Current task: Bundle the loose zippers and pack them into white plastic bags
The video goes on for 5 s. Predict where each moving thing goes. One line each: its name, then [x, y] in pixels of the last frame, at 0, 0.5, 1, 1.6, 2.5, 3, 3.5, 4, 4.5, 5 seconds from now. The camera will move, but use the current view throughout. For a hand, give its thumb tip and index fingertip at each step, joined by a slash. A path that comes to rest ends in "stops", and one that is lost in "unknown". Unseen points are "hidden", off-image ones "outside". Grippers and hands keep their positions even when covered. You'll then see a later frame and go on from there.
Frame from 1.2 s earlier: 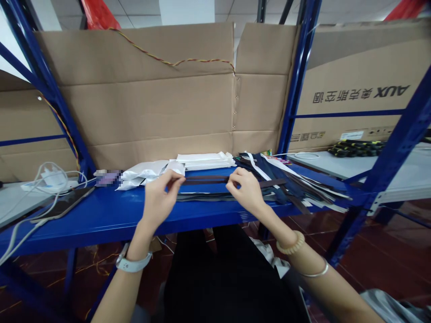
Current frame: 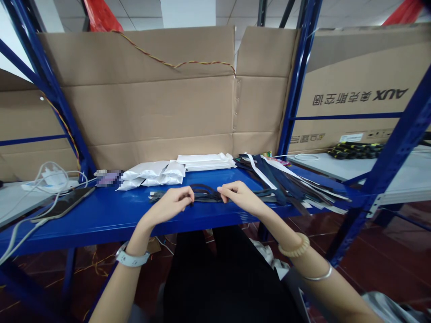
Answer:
dark brown zipper: [204, 189] [189, 188] [174, 195] [174, 194] [215, 178] [211, 179] [210, 194] [210, 195] [207, 194] [203, 189]
left hand: [190, 199]/[194, 204] [210, 203]/[204, 208] [210, 201]/[207, 206] [209, 200]/[208, 207] [177, 188]/[175, 196] [155, 186]/[150, 195] [158, 187]/[154, 193] [195, 203]/[201, 199] [200, 205]/[205, 190] [196, 199]/[208, 190]
right hand: [220, 189]/[227, 204] [211, 196]/[221, 209] [211, 195]/[220, 207] [212, 194]/[220, 205] [261, 162]/[269, 173] [269, 166]/[277, 176] [263, 172]/[267, 178] [223, 200]/[216, 188] [222, 196]/[216, 195] [208, 204]/[204, 197]

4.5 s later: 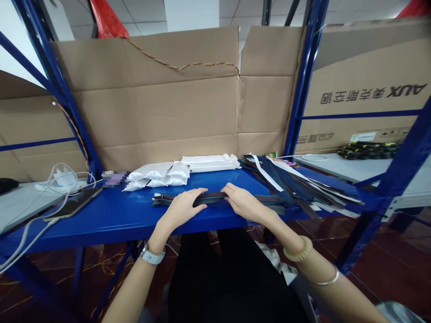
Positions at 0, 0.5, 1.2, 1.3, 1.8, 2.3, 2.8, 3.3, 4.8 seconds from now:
dark brown zipper: [212, 195] [208, 190] [210, 202] [212, 206] [200, 199] hidden hidden hidden hidden
bundle of dark grey zippers: [212, 197] [209, 195] [210, 210] [211, 213] [202, 208] [184, 208] [204, 155] [205, 151] [218, 217]
white plastic bag: hidden hidden hidden hidden hidden hidden hidden [197, 155] [157, 172]
left hand: [205, 206]/[210, 191] [200, 200]/[213, 191] [215, 194]/[221, 198] [214, 192]/[226, 203] [198, 184]/[205, 187] [182, 182]/[181, 181] [138, 172]/[136, 166] [160, 175]/[159, 171] [162, 177]/[175, 162]
right hand: [227, 197]/[221, 197] [213, 206]/[209, 198] [207, 228]/[199, 202] [208, 228]/[198, 201] [208, 216]/[203, 219] [188, 219]/[191, 225] [214, 164]/[212, 163] [216, 158]/[215, 156] [209, 234]/[213, 240]

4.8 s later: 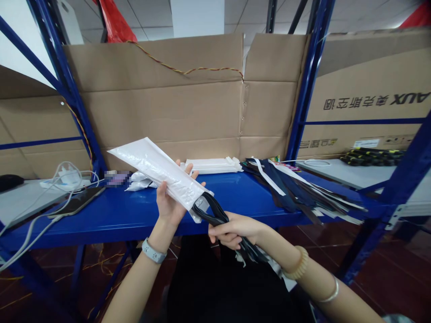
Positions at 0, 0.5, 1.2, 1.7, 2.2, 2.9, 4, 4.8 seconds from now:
bundle of dark grey zippers: [221, 218] [229, 228] [200, 207] [217, 200] [231, 190] [234, 198] hidden hidden
white plastic bag: [162, 172] [183, 177] [148, 170] [172, 178] [185, 182] [197, 189] [189, 186] [189, 172]
left hand: [167, 178]/[179, 164] [191, 190]/[204, 178] [165, 175]/[171, 173] [186, 182]/[192, 177] [194, 181]/[187, 174] [209, 190]/[204, 183] [197, 184]/[193, 178] [215, 195]/[207, 177]
right hand: [210, 235]/[214, 242] [209, 229]/[213, 235] [208, 221]/[205, 207] [213, 209]/[212, 203] [223, 194]/[226, 188] [234, 200]/[228, 204] [228, 200]/[220, 197] [220, 206]/[220, 202]

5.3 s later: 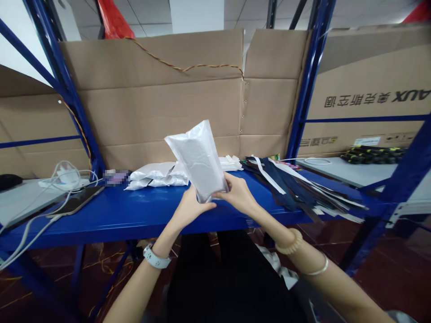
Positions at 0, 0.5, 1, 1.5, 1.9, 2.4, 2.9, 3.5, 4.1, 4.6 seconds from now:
white plastic bag: [201, 162] [175, 144] [176, 159] [171, 165] [167, 164] [169, 166] [171, 162] [162, 161] stops
left hand: [215, 203]/[210, 177] [175, 164]/[174, 163] [178, 168]/[175, 154] [170, 174]/[171, 169] [168, 175]/[171, 170] [179, 171]/[182, 167] [181, 169]/[184, 166] [182, 167]/[184, 165] [181, 170]/[182, 169] [183, 173]/[186, 172]
right hand: [213, 196]/[213, 183] [185, 153]/[177, 129] [182, 165]/[176, 157] [200, 160]/[201, 158] [200, 164]/[202, 160] [212, 161]/[213, 157] [262, 157]/[270, 154] [264, 170]/[268, 161] unknown

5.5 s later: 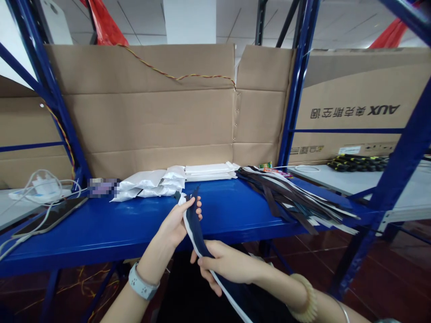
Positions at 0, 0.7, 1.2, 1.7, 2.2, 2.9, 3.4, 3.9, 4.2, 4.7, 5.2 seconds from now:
bunch of navy and white zippers: [202, 247] [214, 246] [214, 245] [218, 240] [221, 241] [220, 231] [220, 229] [200, 235] [199, 236] [200, 234] [214, 234]
left hand: [197, 198]/[200, 197] [227, 213]/[233, 232] [217, 206]/[224, 212] [218, 205]/[225, 228] [224, 208]/[232, 232] [221, 207]/[224, 228] [215, 202]/[222, 214] [186, 192]/[197, 204] [188, 195]/[192, 197] [200, 200]/[205, 198] [206, 202]/[212, 201]
right hand: [201, 266]/[193, 264] [220, 201]/[223, 224] [237, 185]/[228, 192] [224, 197]/[229, 204] [220, 199]/[224, 206] [225, 193]/[236, 204] [237, 184]/[231, 196] [273, 170]/[277, 175] [270, 184]/[273, 177] [261, 180]/[263, 181] [241, 242]/[232, 243]

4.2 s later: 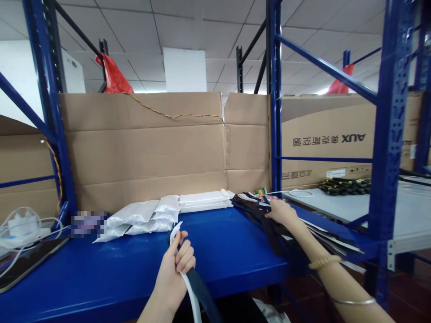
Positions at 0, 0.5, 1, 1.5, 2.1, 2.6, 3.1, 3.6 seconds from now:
bunch of navy and white zippers: [195, 285] [196, 284] [211, 284] [184, 282] [214, 299] [233, 244] [244, 214] [235, 220]
left hand: [182, 233]/[186, 236] [195, 238]/[200, 235] [202, 241]/[208, 239] [181, 229]/[187, 236] [210, 251]/[208, 268] [215, 269]/[215, 278] [182, 242]/[183, 249] [160, 233]/[161, 239]
right hand: [268, 214]/[270, 207] [258, 212]/[261, 213] [242, 295]/[232, 298] [216, 238]/[213, 256] [198, 228]/[200, 232] unknown

